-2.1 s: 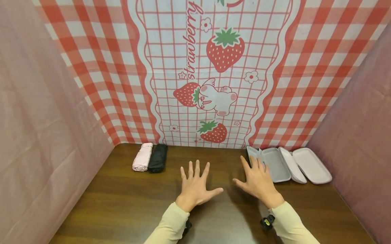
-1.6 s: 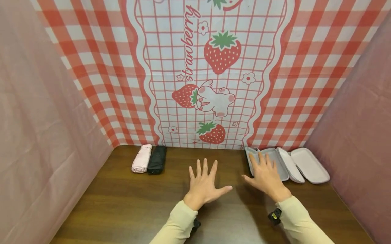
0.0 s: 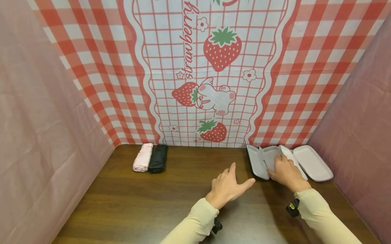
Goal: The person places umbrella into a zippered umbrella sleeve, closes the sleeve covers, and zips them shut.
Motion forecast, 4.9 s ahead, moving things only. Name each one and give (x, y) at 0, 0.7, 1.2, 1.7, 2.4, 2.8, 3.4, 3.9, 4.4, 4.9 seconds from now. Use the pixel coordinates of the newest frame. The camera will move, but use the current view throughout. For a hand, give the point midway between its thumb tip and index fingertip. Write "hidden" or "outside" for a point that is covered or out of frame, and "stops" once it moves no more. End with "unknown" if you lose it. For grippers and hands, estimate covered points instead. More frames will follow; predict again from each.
black zippered umbrella case with gray lining: (268, 163) (268, 163) (267, 163) (266, 163) (260, 168) (258, 171) (255, 173) (250, 174) (244, 174) (237, 177)
left hand: (246, 170) (246, 173) (246, 173) (247, 173) (253, 179) (248, 179) (241, 179) (236, 184) (229, 181) (220, 176)
right hand: (275, 165) (281, 168) (283, 166) (287, 168) (284, 171) (281, 172) (277, 173) (271, 173) (265, 174) (258, 177)

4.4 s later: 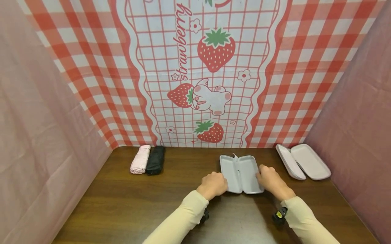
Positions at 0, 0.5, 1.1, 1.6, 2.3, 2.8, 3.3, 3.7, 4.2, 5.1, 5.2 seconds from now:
black zippered umbrella case with gray lining: (241, 174) (233, 177) (227, 178) (222, 177) (216, 177) (212, 177) stops
left hand: (226, 181) (217, 177) (210, 178) (206, 178) (200, 178) (197, 178) (195, 178) (196, 177) (193, 171) (176, 166) (174, 165)
right hand: (262, 174) (255, 177) (249, 178) (244, 177) (238, 177) (234, 177) (231, 176) stops

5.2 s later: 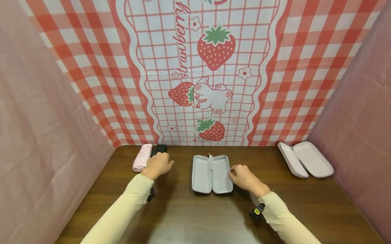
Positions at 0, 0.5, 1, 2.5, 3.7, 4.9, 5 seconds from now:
left hand: (175, 164) (164, 159) (154, 159) (143, 155) (147, 156) (163, 158) (164, 158)

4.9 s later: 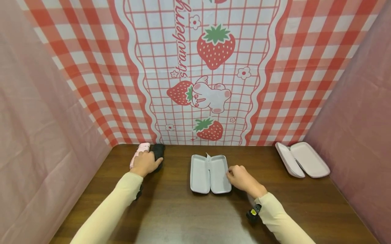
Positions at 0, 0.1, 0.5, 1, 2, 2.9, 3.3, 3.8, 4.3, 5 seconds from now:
folded black umbrella: (156, 157) (156, 157) (157, 157) (158, 158) (160, 157) (168, 158) (176, 158) (182, 159) (186, 160) (192, 165)
left hand: (161, 157) (162, 158) (164, 161) (162, 160) (165, 161) (173, 158) (180, 158) (187, 158) (191, 159) (195, 165)

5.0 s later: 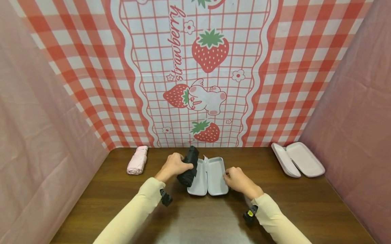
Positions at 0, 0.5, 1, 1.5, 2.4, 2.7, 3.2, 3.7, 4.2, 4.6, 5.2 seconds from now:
folded black umbrella: (189, 166) (193, 170) (194, 173) (195, 174) stops
left hand: (192, 166) (194, 169) (197, 172) (198, 173) (198, 173) (197, 174) (195, 174) (195, 172) (190, 170) (190, 175) (190, 175)

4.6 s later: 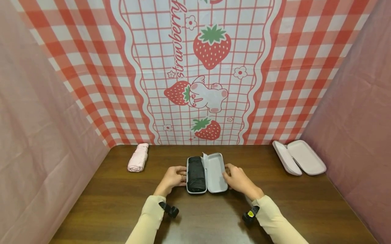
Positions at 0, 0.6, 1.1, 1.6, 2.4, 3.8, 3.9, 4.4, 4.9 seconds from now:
left hand: (191, 173) (191, 173) (192, 173) (194, 174) (195, 175) (196, 174) (197, 173) (201, 176) (202, 177)
right hand: (226, 169) (225, 167) (221, 162) (222, 162) (214, 168) (209, 172) stops

